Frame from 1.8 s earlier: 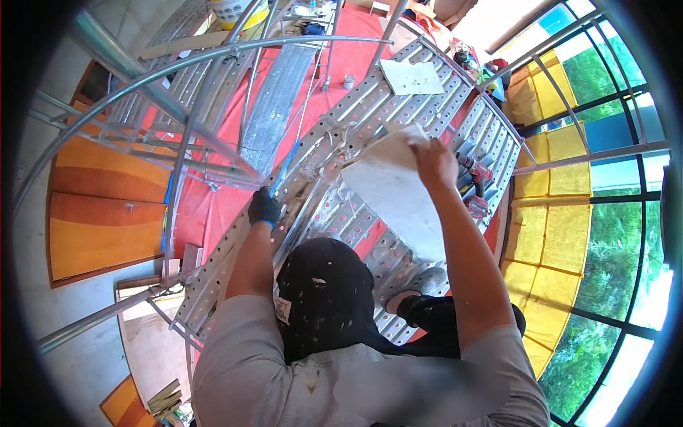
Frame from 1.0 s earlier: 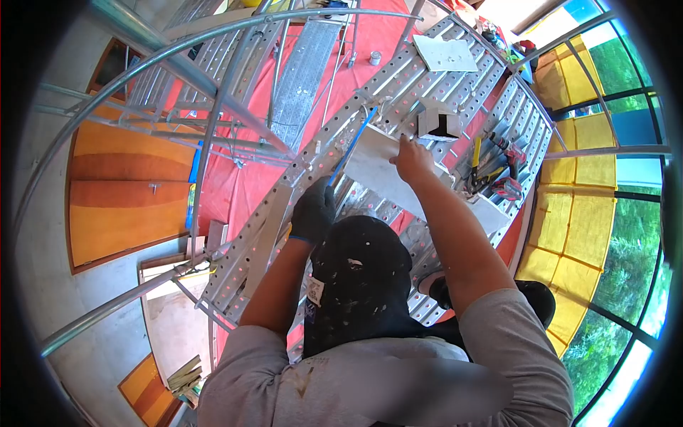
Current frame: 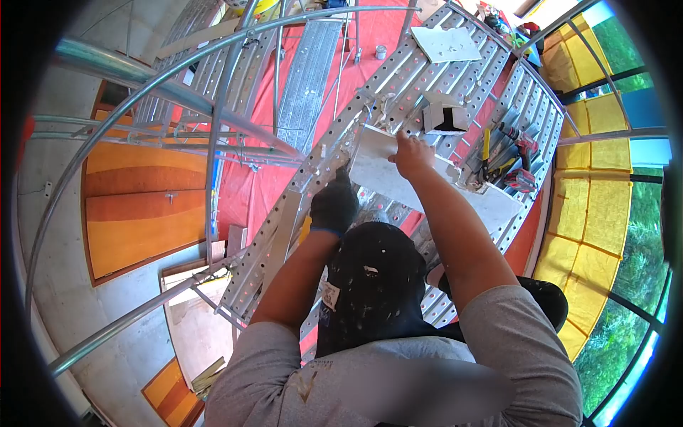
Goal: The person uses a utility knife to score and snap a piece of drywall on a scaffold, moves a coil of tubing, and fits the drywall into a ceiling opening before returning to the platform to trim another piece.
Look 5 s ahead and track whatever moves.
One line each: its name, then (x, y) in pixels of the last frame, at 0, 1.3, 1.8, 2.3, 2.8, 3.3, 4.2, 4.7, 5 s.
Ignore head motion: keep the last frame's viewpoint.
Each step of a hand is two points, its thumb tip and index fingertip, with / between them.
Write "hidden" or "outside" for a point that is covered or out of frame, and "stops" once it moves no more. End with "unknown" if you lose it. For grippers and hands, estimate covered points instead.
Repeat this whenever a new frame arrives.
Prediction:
blue-bladed hand saw: (351, 159) (356, 143) (353, 156) (356, 142) (354, 155) (353, 151) (351, 167) (353, 148) (351, 155)
left hand: (346, 189)/(340, 172) (351, 170)/(346, 162) (353, 178)/(347, 172) (352, 167)/(346, 161) (353, 181)/(344, 173) (353, 176)/(347, 172) (349, 189)/(343, 184) (353, 175)/(346, 167) (351, 179)/(345, 173)

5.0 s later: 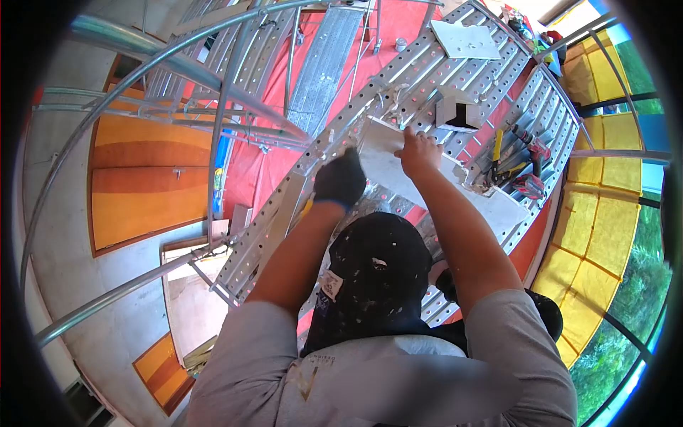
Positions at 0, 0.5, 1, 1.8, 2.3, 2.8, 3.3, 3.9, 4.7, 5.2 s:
blue-bladed hand saw: (357, 141) (359, 142) (354, 154) (359, 137) (353, 154) (347, 166) (355, 150) (359, 140) (356, 148) (347, 171)
left hand: (355, 165)/(349, 159) (357, 170)/(352, 159) (352, 177)/(346, 168) (359, 156)/(354, 149) (349, 180)/(345, 170) (344, 187)/(340, 181) (352, 172)/(347, 167) (361, 162)/(354, 154) (354, 169)/(351, 167) (346, 192)/(341, 187)

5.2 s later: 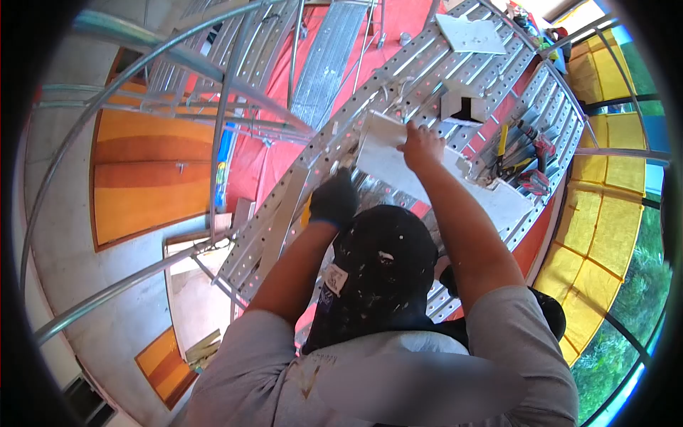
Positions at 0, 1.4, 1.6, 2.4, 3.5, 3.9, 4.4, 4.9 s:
blue-bladed hand saw: (351, 163) (353, 160) (359, 142) (351, 166) (356, 151) (360, 143) (351, 165) (358, 145)
left hand: (350, 184)/(345, 180) (352, 181)/(347, 176) (357, 170)/(351, 164) (349, 187)/(344, 181) (352, 172)/(347, 167) (359, 167)/(353, 162) (351, 177)/(347, 173) (359, 163)/(354, 158)

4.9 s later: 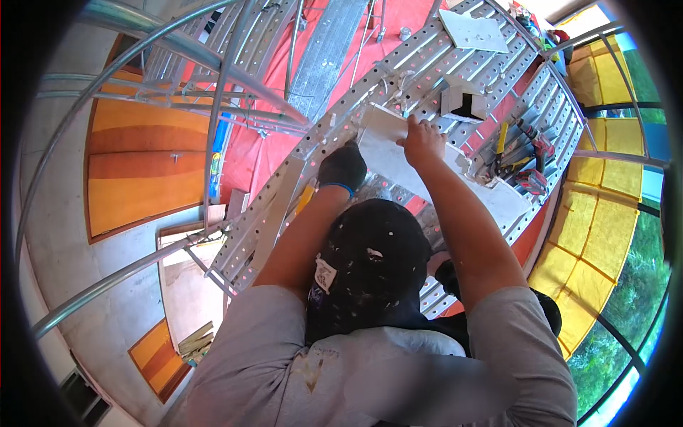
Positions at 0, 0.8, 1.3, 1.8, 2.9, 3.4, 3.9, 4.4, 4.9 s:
blue-bladed hand saw: (356, 138) (353, 149) (350, 156) (355, 143) (348, 157) (346, 164) (352, 151) (343, 171) (348, 158)
left hand: (357, 156)/(352, 150) (352, 168)/(347, 166) (348, 173)/(344, 170) (354, 164)/(349, 160) (349, 176)/(344, 173) (346, 183)/(341, 181) (355, 170)/(348, 166) (343, 189)/(340, 186) (348, 176)/(343, 172)

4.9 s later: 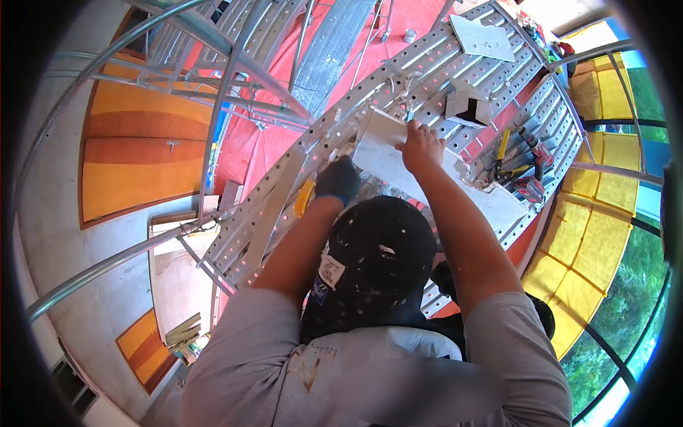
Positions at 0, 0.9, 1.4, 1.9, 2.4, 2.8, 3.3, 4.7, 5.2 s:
blue-bladed hand saw: (352, 154) (343, 174) (348, 160) (340, 175) (348, 161) (349, 161) (338, 177) (336, 183) (344, 170)
left hand: (351, 171)/(346, 167) (345, 192)/(342, 186) (344, 181)/(342, 173) (341, 195)/(335, 188) (342, 181)/(339, 177) (345, 181)/(342, 176) (338, 197)/(334, 190) (332, 196)/(330, 193) (337, 196)/(335, 189)

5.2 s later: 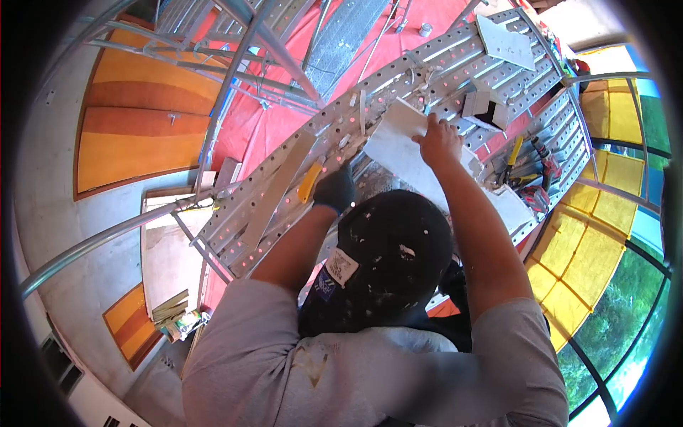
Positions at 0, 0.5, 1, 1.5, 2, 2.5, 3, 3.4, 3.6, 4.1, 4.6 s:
blue-bladed hand saw: (355, 157) (345, 171) (348, 167) (350, 166) (355, 158) (353, 159) (346, 170) (346, 169) (352, 158) (337, 179) (325, 158)
left hand: (345, 183)/(344, 176) (341, 186)/(341, 177) (341, 190)/(338, 184) (346, 190)/(341, 185) (350, 179)/(348, 171) (347, 182)/(345, 176) (343, 189)/(341, 182) (342, 186)/(340, 180) (346, 182)/(345, 175) (335, 195)/(332, 191) (320, 190)/(313, 185)
right hand: (416, 141)/(430, 123) (417, 140)/(430, 121) (417, 137)/(432, 118) (415, 139)/(431, 120) (417, 142)/(431, 125) (417, 138)/(433, 123) (416, 139)/(432, 125) (415, 141)/(431, 123) (415, 140)/(430, 124) (416, 137)/(432, 120) (434, 136)/(453, 130)

